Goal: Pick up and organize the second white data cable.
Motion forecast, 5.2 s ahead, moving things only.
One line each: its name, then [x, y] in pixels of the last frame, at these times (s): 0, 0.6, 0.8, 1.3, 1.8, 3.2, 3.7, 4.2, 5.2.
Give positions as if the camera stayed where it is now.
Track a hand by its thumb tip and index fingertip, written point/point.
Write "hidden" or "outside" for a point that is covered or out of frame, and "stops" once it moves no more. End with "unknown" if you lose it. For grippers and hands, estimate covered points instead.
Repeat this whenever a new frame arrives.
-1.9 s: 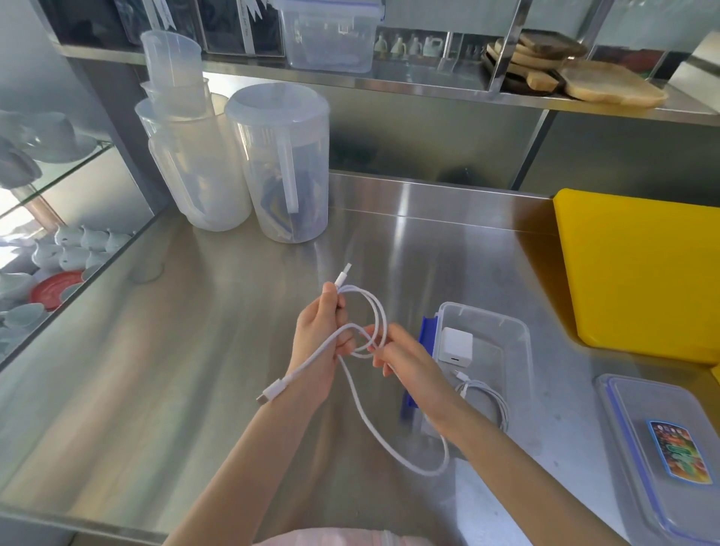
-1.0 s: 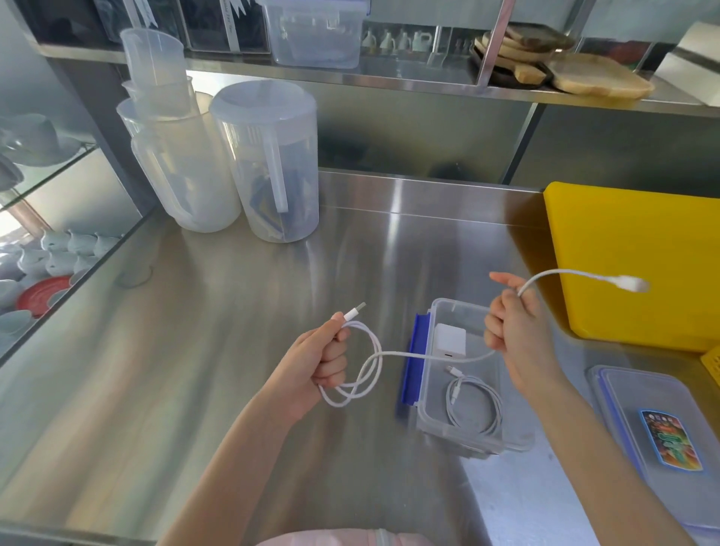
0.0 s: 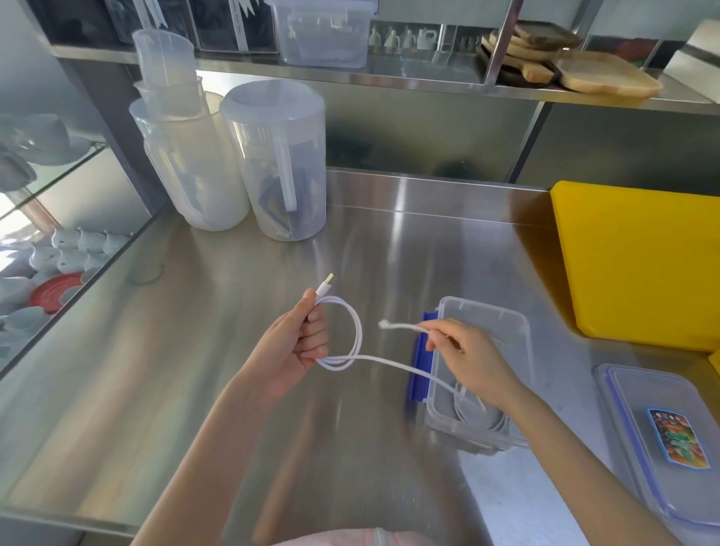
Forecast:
white data cable: [349, 343] [324, 333] [330, 337] [335, 344] [323, 354] [305, 335] [312, 335] [311, 350] [318, 343]
left hand: [315, 289]/[309, 321] [287, 283]/[281, 316] [294, 287]/[290, 319] [297, 290]/[300, 325] [283, 303]/[284, 331] [269, 301]/[277, 323] [275, 298]/[284, 320] [292, 303]/[295, 332] [304, 299]/[319, 322]
right hand: [431, 327]/[408, 329] [383, 320]/[375, 312] [352, 339]/[348, 334] [323, 351]/[328, 348] [347, 300]/[325, 318] [344, 306]/[346, 316] [309, 343]/[305, 364] [325, 339]/[316, 323] [341, 311]/[323, 293]

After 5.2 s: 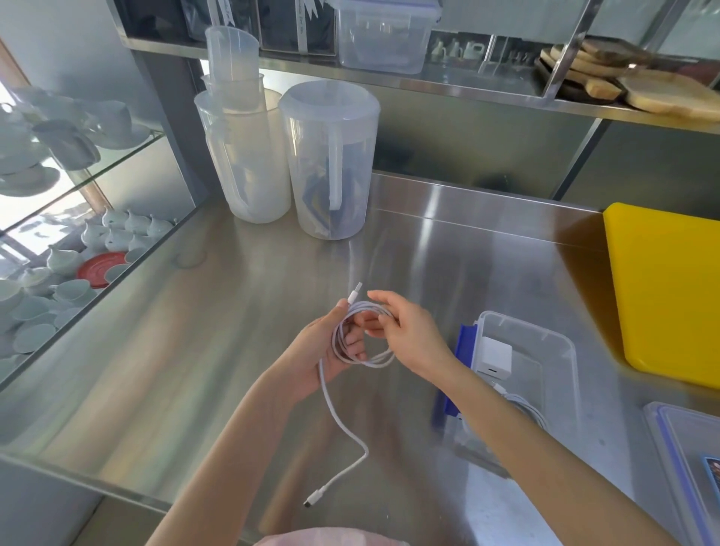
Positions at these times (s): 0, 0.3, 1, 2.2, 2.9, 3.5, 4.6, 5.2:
white data cable: [358, 343] [359, 334] [365, 315] [365, 306] [368, 312] [381, 327] [373, 334] [389, 345]
left hand: [348, 298]/[362, 322] [338, 290]/[353, 314] [346, 295]/[359, 299] [343, 285]/[357, 293] [346, 293]/[352, 306] [366, 309]/[369, 323] [358, 302]/[376, 319] [379, 313]/[382, 332]
right hand: [383, 314]/[365, 293] [374, 306]/[365, 302] [385, 285]/[377, 284] [413, 313]/[395, 308] [390, 330]/[375, 334] [392, 303]/[395, 319] [418, 325]/[400, 335] [408, 321]/[383, 313]

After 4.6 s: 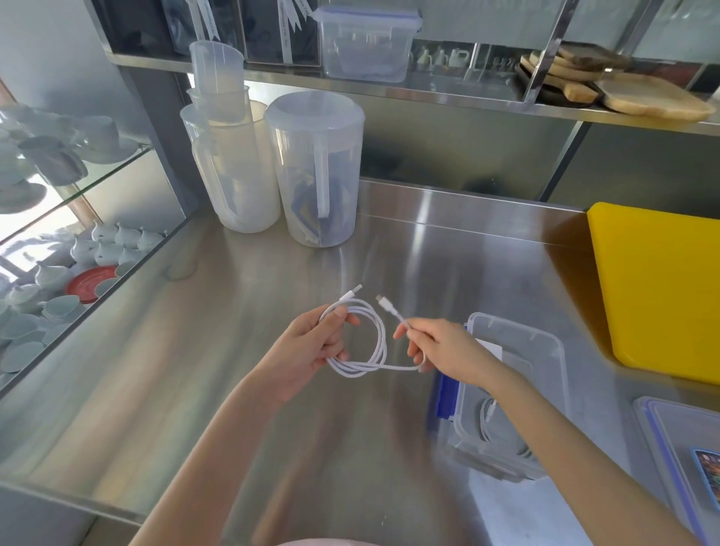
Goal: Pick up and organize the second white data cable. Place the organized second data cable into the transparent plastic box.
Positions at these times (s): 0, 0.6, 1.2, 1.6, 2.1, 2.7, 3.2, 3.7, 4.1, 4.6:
white data cable: [362, 340] [377, 350] [383, 347] [385, 346] [388, 364] [389, 350] [394, 356] [445, 353] [491, 381] [509, 400]
left hand: [345, 308]/[363, 325] [367, 318]/[370, 337] [373, 322]/[379, 330] [368, 321]/[378, 331] [385, 332]/[392, 345] [380, 332]/[387, 336] [388, 332]/[397, 335] [424, 346]/[432, 340] [472, 370]/[472, 360] [497, 381]/[496, 366]
right hand: [407, 329]/[389, 340] [396, 326]/[370, 318] [389, 321]/[385, 321] [402, 307]/[405, 312] [389, 320]/[387, 314] [406, 312]/[402, 327] [406, 333]/[405, 332] [471, 337]/[471, 335] [519, 369]/[524, 368] [532, 393]/[539, 365]

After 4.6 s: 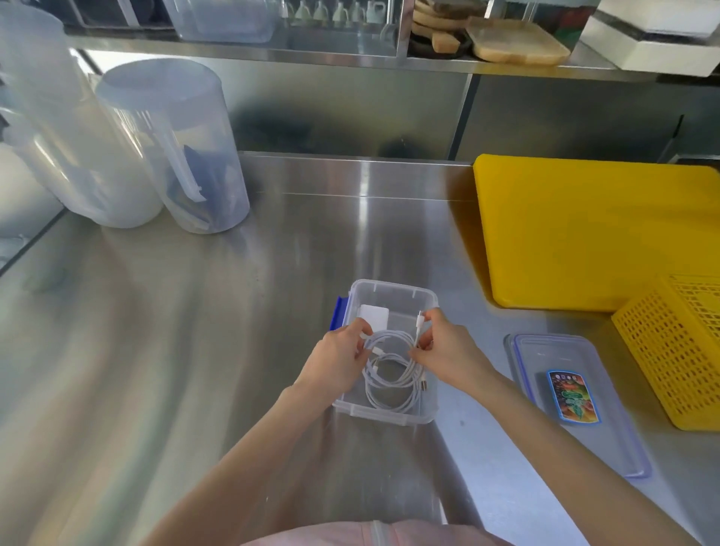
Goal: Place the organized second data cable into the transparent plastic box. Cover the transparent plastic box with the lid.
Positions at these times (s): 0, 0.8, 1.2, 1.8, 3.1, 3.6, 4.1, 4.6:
white data cable: [393, 358] [393, 381] [396, 383] [390, 379] stops
clear lid with colorful sticker: [573, 397] [573, 397] [573, 397] [573, 397] [537, 381] [445, 344] [389, 343] [389, 347]
left hand: [366, 345]/[369, 330] [362, 360]/[363, 356] [380, 358]/[378, 347] [478, 365]/[469, 323] [530, 393]/[508, 353] [414, 349]/[406, 311] [339, 345]/[347, 313] [338, 353]/[342, 319]
right hand: [402, 350]/[409, 322] [413, 354]/[402, 346] [410, 356]/[401, 341] [494, 373]/[493, 331] [571, 386]/[581, 361] [477, 352]/[487, 321] [415, 350]/[427, 319] [414, 357]/[425, 325]

